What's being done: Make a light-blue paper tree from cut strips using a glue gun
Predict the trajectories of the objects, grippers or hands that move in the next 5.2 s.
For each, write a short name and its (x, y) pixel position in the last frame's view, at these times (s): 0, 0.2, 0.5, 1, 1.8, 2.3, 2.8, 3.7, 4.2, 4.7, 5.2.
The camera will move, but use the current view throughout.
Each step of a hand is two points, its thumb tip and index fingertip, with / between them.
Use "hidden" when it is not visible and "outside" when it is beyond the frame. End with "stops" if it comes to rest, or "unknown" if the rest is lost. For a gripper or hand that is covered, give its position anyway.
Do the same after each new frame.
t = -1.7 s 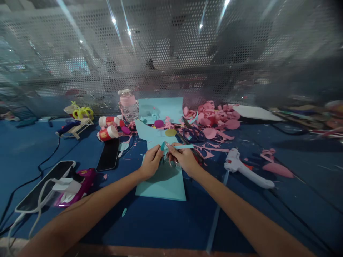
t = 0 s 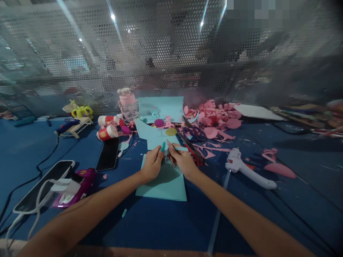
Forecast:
light-blue paper strip: (173, 148) (173, 148) (172, 151) (168, 152) (173, 150) (173, 151) (170, 152) (170, 153) (170, 153) (166, 152) (165, 152)
left hand: (164, 148)/(162, 157) (164, 148)/(162, 157) (165, 150)/(162, 159) (169, 152)/(163, 157) (169, 157)/(166, 154) (164, 152)/(164, 155) (164, 149)/(163, 157) (168, 155)/(164, 156) (164, 152)/(164, 161) (163, 148)/(164, 154) (162, 148)/(162, 155)
right hand: (167, 145)/(170, 154) (167, 145)/(170, 155) (167, 147)/(170, 155) (165, 154)/(168, 158) (167, 147)/(177, 153) (167, 147)/(174, 155) (167, 145)/(172, 157) (165, 154)/(171, 159) (164, 155)/(172, 157) (167, 145)/(169, 155) (167, 146)/(169, 155)

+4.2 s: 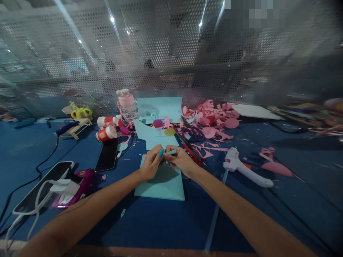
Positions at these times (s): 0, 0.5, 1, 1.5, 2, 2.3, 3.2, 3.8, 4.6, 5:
left hand: (161, 151)/(162, 160) (161, 148)/(162, 154) (160, 148)/(160, 155) (165, 152)/(163, 158) (162, 149)/(161, 156) (162, 149)/(162, 156) (164, 151)/(162, 157) (164, 153)/(161, 158) (161, 148)/(162, 153) (161, 148)/(163, 155)
right hand: (162, 154)/(170, 157) (165, 145)/(167, 155) (165, 146)/(167, 155) (163, 151)/(167, 155) (163, 150)/(169, 156) (162, 148)/(168, 155) (165, 146)/(171, 153) (161, 153)/(167, 159) (166, 145)/(164, 155) (164, 148)/(168, 157)

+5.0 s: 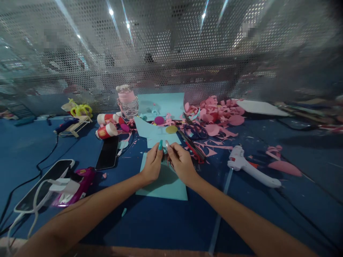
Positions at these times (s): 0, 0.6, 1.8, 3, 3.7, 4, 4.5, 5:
left hand: (162, 147)/(164, 153) (162, 149)/(164, 155) (164, 145)/(162, 155) (165, 146)/(163, 155) stops

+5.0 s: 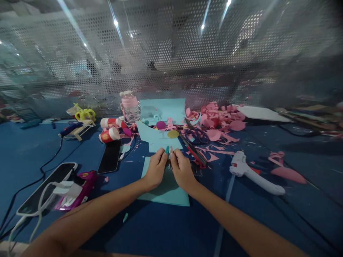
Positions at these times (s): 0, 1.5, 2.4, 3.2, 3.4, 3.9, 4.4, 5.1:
light-blue paper strip: (169, 153) (171, 158) (173, 159) (172, 159) (171, 159) (169, 158) (168, 156) (168, 155)
right hand: (170, 153)/(173, 162) (171, 158)/(174, 161) (172, 159)/(174, 160) (170, 161)/(174, 160) (171, 161)/(173, 159) (170, 157)/(172, 161) (169, 154)/(171, 161) (169, 154)/(171, 163)

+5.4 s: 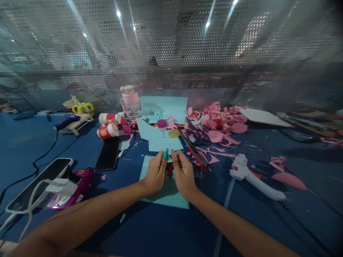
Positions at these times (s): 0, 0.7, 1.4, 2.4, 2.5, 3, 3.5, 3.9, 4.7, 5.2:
left hand: (167, 156)/(168, 164) (167, 157)/(168, 164) (167, 157)/(167, 164) (169, 151)/(169, 157) (168, 150)/(170, 155) (167, 152)/(166, 159) stops

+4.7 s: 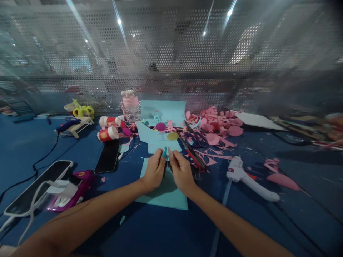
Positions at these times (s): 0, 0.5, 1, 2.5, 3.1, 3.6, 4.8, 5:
light-blue paper strip: (168, 157) (166, 158) (166, 158) (169, 161) (169, 166) stops
cut light-blue paper sheet: (156, 138) (156, 138) (156, 138) (156, 138) (156, 138) (157, 142) (164, 134) (174, 123)
yellow disc: (173, 136) (173, 136) (173, 136) (173, 136) (173, 136) (173, 136) (156, 132) (156, 132)
left hand: (165, 154)/(163, 162) (164, 156)/(165, 162) (163, 157)/(167, 157) (149, 137)/(147, 134) (139, 133)/(137, 131) (154, 148)/(154, 145) (154, 125)/(152, 130) (154, 141)/(156, 142)
right hand: (169, 154)/(172, 164) (168, 155)/(168, 165) (169, 156)/(171, 166) (172, 158)/(168, 152) (164, 151)/(159, 144) (186, 137)/(184, 132) (170, 137)/(169, 141) (178, 129)/(181, 135)

